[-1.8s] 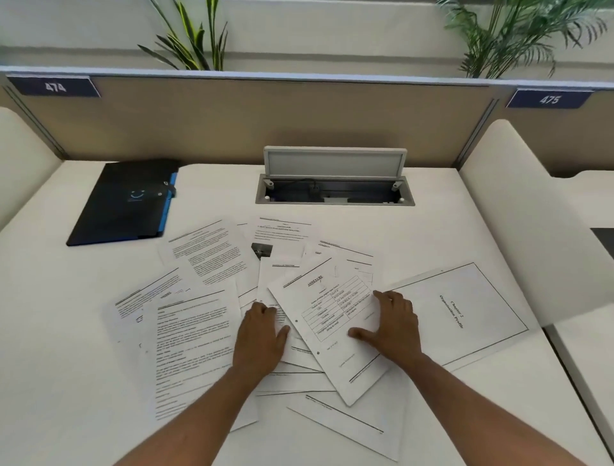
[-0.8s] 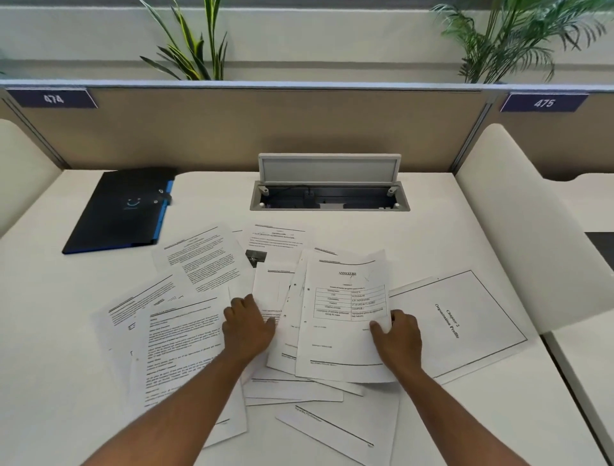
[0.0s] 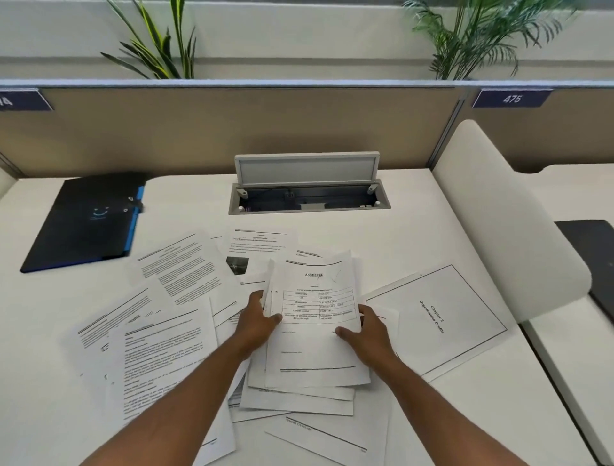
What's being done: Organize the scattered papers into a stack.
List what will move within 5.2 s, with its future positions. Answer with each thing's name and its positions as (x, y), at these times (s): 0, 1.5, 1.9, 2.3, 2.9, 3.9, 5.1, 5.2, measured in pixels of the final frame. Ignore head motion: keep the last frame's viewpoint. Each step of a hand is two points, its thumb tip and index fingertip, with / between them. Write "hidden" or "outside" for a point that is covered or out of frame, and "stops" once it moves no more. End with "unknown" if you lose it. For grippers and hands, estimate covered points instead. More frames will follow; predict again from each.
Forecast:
annexure sheets with printed table: (315, 319) (322, 284) (320, 285) (321, 286) (323, 253) (303, 301) (253, 335) (255, 344)
left hand: (281, 314)/(266, 293) (277, 274)/(272, 263) (278, 274)/(272, 263) (285, 286)/(284, 275) (257, 281)/(256, 270) (247, 319)/(238, 307) (220, 325)/(213, 319) (227, 335)/(219, 331)
right hand: (336, 330)/(353, 309) (344, 276)/(359, 257) (345, 271)/(359, 255) (335, 280)/(342, 279) (349, 272)/(349, 257) (347, 304)/(351, 295) (355, 334)/(396, 310) (354, 336)/(392, 308)

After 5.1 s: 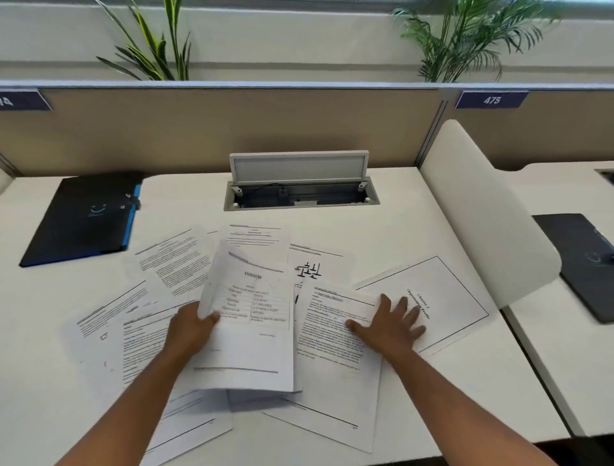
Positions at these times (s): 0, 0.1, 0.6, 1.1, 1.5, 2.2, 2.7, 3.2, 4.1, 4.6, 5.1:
annexure sheets with printed table: (248, 322) (250, 331) (253, 336) (249, 334) (238, 326) (231, 309) (218, 288) hidden hidden hidden hidden
bordered Chapter 2 title page: (427, 304) (417, 299) (372, 280) (376, 280) (368, 243) (295, 139) (280, 168) (279, 202) (307, 223) (245, 266) (254, 252)
text sheet with underlined heading: (334, 360) (334, 360) (330, 362) (330, 366) (324, 338) (245, 254) (235, 275) (219, 311) (209, 308) (203, 353) hidden
left hand: (216, 312)/(210, 308) (223, 322)/(215, 319) (226, 325)/(219, 323) (221, 323)/(217, 318) (207, 317)/(207, 308) (194, 306)/(195, 294) (209, 283)/(211, 276) (227, 293)/(222, 288) (186, 296)/(197, 300) (209, 278)/(209, 279) (221, 284)/(215, 264)
right hand: (346, 319)/(384, 298) (344, 321)/(381, 296) (358, 307)/(395, 294) (352, 330)/(391, 331) (364, 305)/(374, 291) (326, 216)/(331, 203) (303, 235)/(312, 220) (285, 263)/(310, 252) (331, 270)/(338, 263) (284, 318)/(290, 300) (297, 263)/(301, 248)

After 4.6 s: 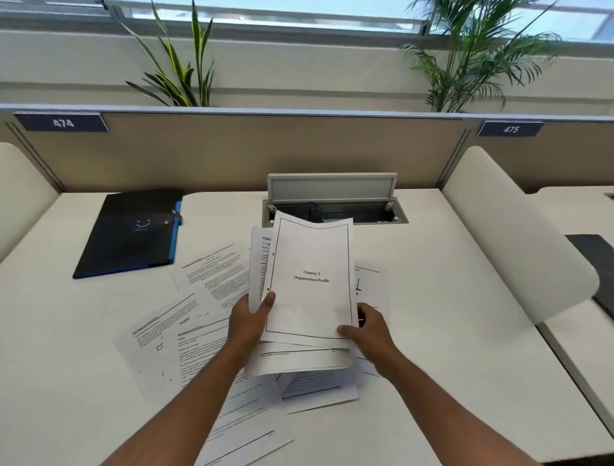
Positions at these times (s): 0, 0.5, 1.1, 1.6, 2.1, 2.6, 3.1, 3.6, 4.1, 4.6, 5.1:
bordered Chapter 2 title page: (311, 279) (324, 265) (312, 289) (318, 286) (323, 262) (312, 276) (309, 288) (312, 289) (312, 286) (314, 284) (310, 281)
left hand: (271, 290)/(266, 292) (285, 296)/(277, 277) (275, 283)/(268, 267) (282, 278)/(278, 268) (276, 285)/(266, 276) (252, 279)/(246, 268) (255, 302)/(255, 288) (263, 304)/(251, 289) (263, 302)/(254, 290) (255, 297)/(249, 283) (256, 291)/(244, 283)
right hand: (339, 331)/(343, 313) (353, 277)/(356, 263) (332, 286)/(347, 266) (337, 273)/(344, 270) (348, 270)/(344, 269) (355, 273)/(359, 265) (350, 299)/(352, 293) (364, 287)/(379, 250) (364, 285)/(363, 253) (359, 285)/(362, 283) (353, 288)/(383, 284)

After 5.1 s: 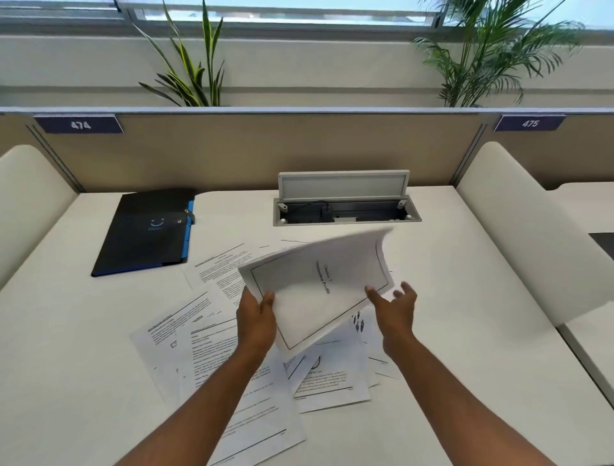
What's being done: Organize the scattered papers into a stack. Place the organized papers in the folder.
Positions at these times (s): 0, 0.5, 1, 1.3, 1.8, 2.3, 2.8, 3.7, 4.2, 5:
bordered Chapter 2 title page: (321, 281) (338, 266) (328, 277) (328, 283) (316, 331) (298, 334) (300, 340) (279, 338) (298, 334) (285, 314)
sheet with dense paragraphs: (235, 380) (235, 380) (235, 380) (235, 380) (235, 380) (214, 393) (209, 390) (200, 365) (214, 364) (201, 348)
sheet with short paragraph and symbols: (168, 331) (168, 331) (168, 331) (168, 331) (168, 331) (161, 337) (179, 312) (187, 303) (191, 313) (180, 303)
left hand: (268, 291)/(256, 283) (273, 288)/(241, 273) (284, 284)/(289, 277) (287, 300)/(289, 304) (229, 353)/(225, 345) (224, 381)/(162, 366) (207, 374)/(163, 357) (205, 359)/(187, 359) (223, 351)/(222, 345) (203, 338)/(199, 336)
right hand: (365, 288)/(396, 284) (364, 273)/(367, 267) (357, 282)/(360, 274) (357, 296)/(358, 290) (340, 337)/(339, 328) (322, 333)/(320, 325) (322, 341)/(321, 332) (303, 354)/(301, 332) (319, 349)/(319, 330) (307, 325)/(308, 310)

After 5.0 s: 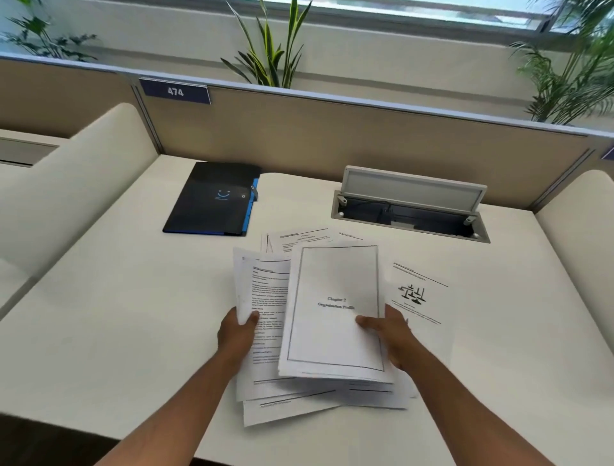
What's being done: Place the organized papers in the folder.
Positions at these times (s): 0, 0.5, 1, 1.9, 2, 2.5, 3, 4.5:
bordered Chapter 2 title page: (336, 307) (300, 327) (275, 313) (336, 261) (344, 262) (353, 284) (355, 287) (381, 281)
sheet with dense paragraphs: (266, 322) (245, 328) hidden hidden hidden hidden hidden hidden
sheet with several text blocks: (305, 238) (319, 254) (330, 267) hidden hidden hidden hidden hidden
left hand: (256, 311)/(251, 308) (269, 328)/(256, 313) (260, 304)/(256, 284) (306, 267)/(298, 251) (308, 261)/(300, 246) (316, 262)/(304, 249) (327, 270)/(318, 258) (315, 282)/(287, 273)
right hand: (356, 323)/(358, 308) (319, 331)/(323, 318) (314, 309)/(313, 315) (369, 270)/(374, 257) (377, 268)/(383, 255) (378, 283)/(395, 267) (375, 291)/(386, 273) (412, 281)/(418, 268)

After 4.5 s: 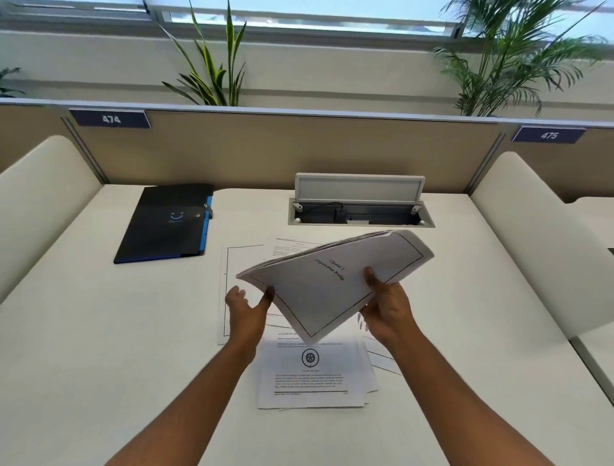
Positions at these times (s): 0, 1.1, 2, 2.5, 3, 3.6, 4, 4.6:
bordered Chapter 2 title page: (334, 276) (309, 284) (311, 284) (313, 284) (316, 289) (327, 270) (326, 287) (325, 279)
left hand: (272, 287)/(245, 284) (262, 290)/(256, 282) (261, 294)/(254, 284) (267, 298)/(264, 288) (262, 294)/(258, 284) (274, 300)/(269, 287) (285, 271)/(270, 253) (288, 268)/(288, 255)
right hand: (360, 271)/(366, 258) (353, 294)/(358, 278) (366, 287)/(374, 251) (349, 301)/(355, 295) (362, 291)/(366, 290) (361, 283)/(364, 274) (360, 277)/(363, 269) (355, 261)/(385, 235)

